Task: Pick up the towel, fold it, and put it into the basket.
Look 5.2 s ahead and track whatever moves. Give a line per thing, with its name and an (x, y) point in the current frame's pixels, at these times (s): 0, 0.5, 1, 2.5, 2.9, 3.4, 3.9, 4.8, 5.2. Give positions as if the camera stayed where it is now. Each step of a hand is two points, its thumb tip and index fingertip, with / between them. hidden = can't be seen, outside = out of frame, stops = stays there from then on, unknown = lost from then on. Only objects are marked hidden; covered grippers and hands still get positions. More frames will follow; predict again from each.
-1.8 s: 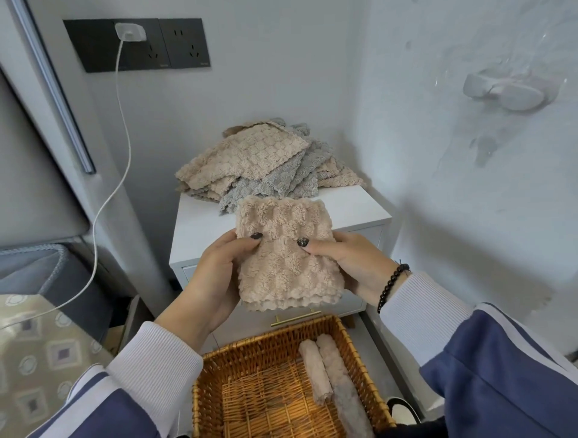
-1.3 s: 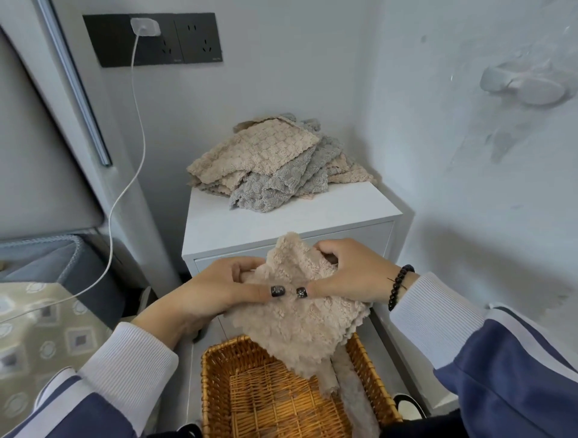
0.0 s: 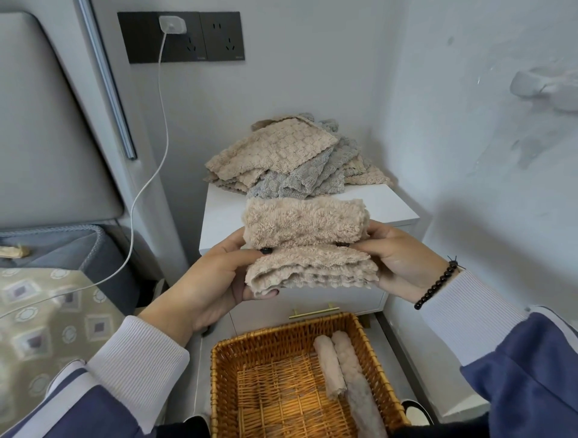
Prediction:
beige textured towel: (308, 246) (308, 258) (308, 296) (309, 360) (300, 358) (306, 359) (324, 364) (317, 365) (319, 370)
left hand: (269, 258)/(284, 232) (254, 251)/(283, 242) (291, 297)/(292, 275) (303, 354)/(306, 351) (297, 352)/(300, 354) (304, 344)/(308, 352) (322, 340)/(330, 347) (308, 339)/(312, 348) (292, 321)/(289, 330)
right hand: (344, 254)/(324, 230) (351, 228)/(332, 245) (317, 290)/(326, 284) (314, 372)/(313, 371) (292, 380)/(296, 378) (303, 378)/(304, 371) (325, 382)/(332, 382) (327, 375)/(334, 371) (350, 358)/(347, 351)

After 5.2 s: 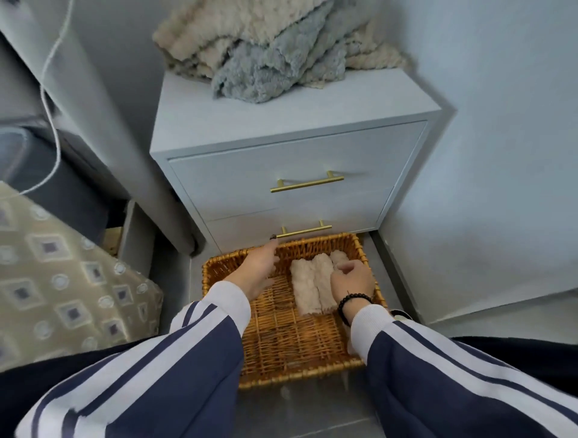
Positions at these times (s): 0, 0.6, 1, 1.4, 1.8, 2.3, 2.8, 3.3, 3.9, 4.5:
beige textured towel: (305, 286) (303, 282) (303, 270) (301, 276) (308, 279) (308, 281) (303, 280) stops
gray textured towel: (275, 59) (275, 59) (275, 59) (275, 59) (275, 59) (275, 59) (275, 59) (275, 59) (275, 59) (276, 45)
left hand: (276, 238)/(274, 247) (299, 263)/(297, 266) (300, 261)/(300, 268) (307, 264)/(305, 271) (310, 264)/(304, 268) (306, 266)/(305, 267) (290, 247)/(285, 250) (272, 190)/(273, 200) (218, 105)/(237, 110) (197, 75)/(215, 80)
right hand: (340, 274)/(337, 267) (321, 289)/(321, 281) (297, 288)/(302, 267) (298, 296)/(305, 267) (310, 282)/(322, 279) (311, 282)/(325, 280) (322, 252)/(322, 262) (341, 194)/(339, 209) (306, 107)/(298, 105) (282, 81)/(281, 59)

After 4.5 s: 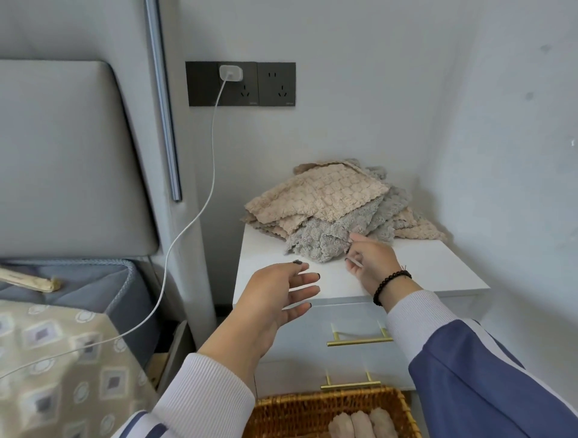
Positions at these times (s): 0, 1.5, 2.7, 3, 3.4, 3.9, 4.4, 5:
gray textured towel: (343, 230) (368, 319) (381, 362) (370, 353) (350, 333) (333, 291) (331, 270) (326, 276)
left hand: (297, 266)/(308, 268) (367, 312)/(369, 313) (326, 309)/(312, 285) (309, 318)/(300, 289) (296, 273)/(292, 281) (268, 248)/(271, 255) (266, 235)/(269, 235) (269, 247)/(267, 242)
right hand: (347, 257)/(345, 238) (423, 304)/(418, 299) (411, 307)/(409, 293) (415, 293)/(425, 294) (405, 272)/(408, 279) (408, 252)/(413, 243) (387, 237)/(395, 230) (386, 249)/(386, 243)

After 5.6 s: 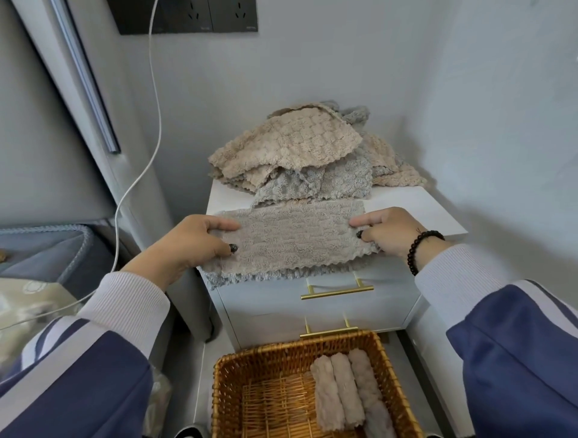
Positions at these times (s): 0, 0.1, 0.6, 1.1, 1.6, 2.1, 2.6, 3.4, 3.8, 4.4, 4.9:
gray textured towel: (291, 239) (291, 239) (292, 231) (291, 228) (290, 231) (290, 234) (290, 236) (286, 240) (298, 249) (339, 311) (335, 309)
left hand: (232, 251)/(241, 229) (232, 247)/(240, 227) (238, 232)/(245, 212) (231, 232)/(233, 208) (226, 238)/(228, 211) (225, 243)/(238, 222) (237, 233)/(213, 209) (221, 234)/(214, 226) (223, 250)/(227, 244) (242, 285)/(244, 277) (228, 269)/(240, 272)
right hand: (365, 234)/(348, 223) (366, 235)/(346, 220) (363, 223)/(346, 206) (365, 215)/(348, 191) (368, 228)/(352, 200) (364, 251)/(351, 212) (357, 210)/(368, 204) (334, 230)/(354, 212) (361, 245)/(358, 226) unknown

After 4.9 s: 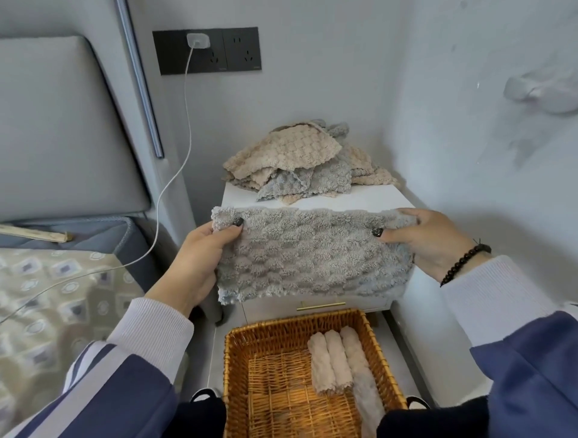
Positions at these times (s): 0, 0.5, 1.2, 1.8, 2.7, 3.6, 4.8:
gray textured towel: (311, 255) (286, 249) (294, 263) (295, 272) (299, 247) (303, 255) (319, 250)
left hand: (241, 228)/(248, 230) (218, 219)/(225, 223) (252, 227)/(266, 233) (280, 224)/(308, 238) (268, 221)/(284, 220) (280, 245)/(291, 235) (271, 264)/(287, 234)
right hand: (364, 237)/(376, 211) (347, 245)/(353, 229) (321, 227)/(339, 235) (303, 257)/(292, 231) (315, 241)/(323, 239) (319, 250)/(313, 249) (346, 245)/(324, 225)

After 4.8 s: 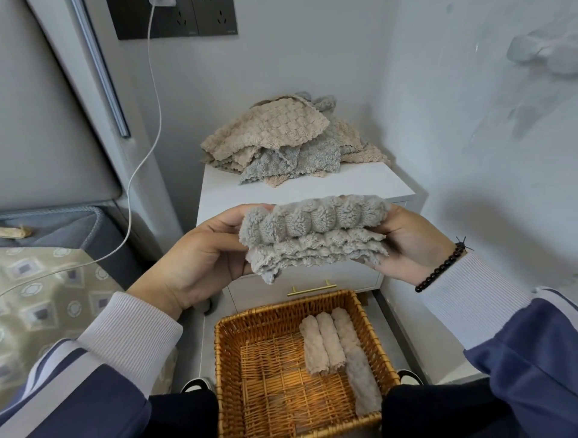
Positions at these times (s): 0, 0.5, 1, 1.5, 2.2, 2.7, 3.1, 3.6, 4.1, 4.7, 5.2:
gray textured towel: (314, 235) (311, 262) (321, 316) (326, 345) (328, 368) (334, 381) (333, 384) (322, 395) (335, 384) (345, 383) (349, 382)
left hand: (261, 254)/(278, 218) (288, 270)/(273, 254) (301, 324)/(311, 291) (314, 341)/(301, 308) (331, 356)/(322, 347) (334, 365)/(325, 364) (320, 340)/(309, 344) (333, 340)/(306, 329) (327, 339)/(306, 324) (332, 341)/(307, 328) (327, 359)/(310, 329)
right hand: (345, 228)/(318, 206) (329, 256)/(340, 256) (334, 336)/(323, 305) (334, 361)/(336, 310) (330, 389)/(335, 377) (328, 400)/(339, 387) (331, 385)/(343, 365) (323, 399)/(324, 381) (338, 394)/(343, 372) (336, 394)/(328, 379) (337, 393)/(330, 378)

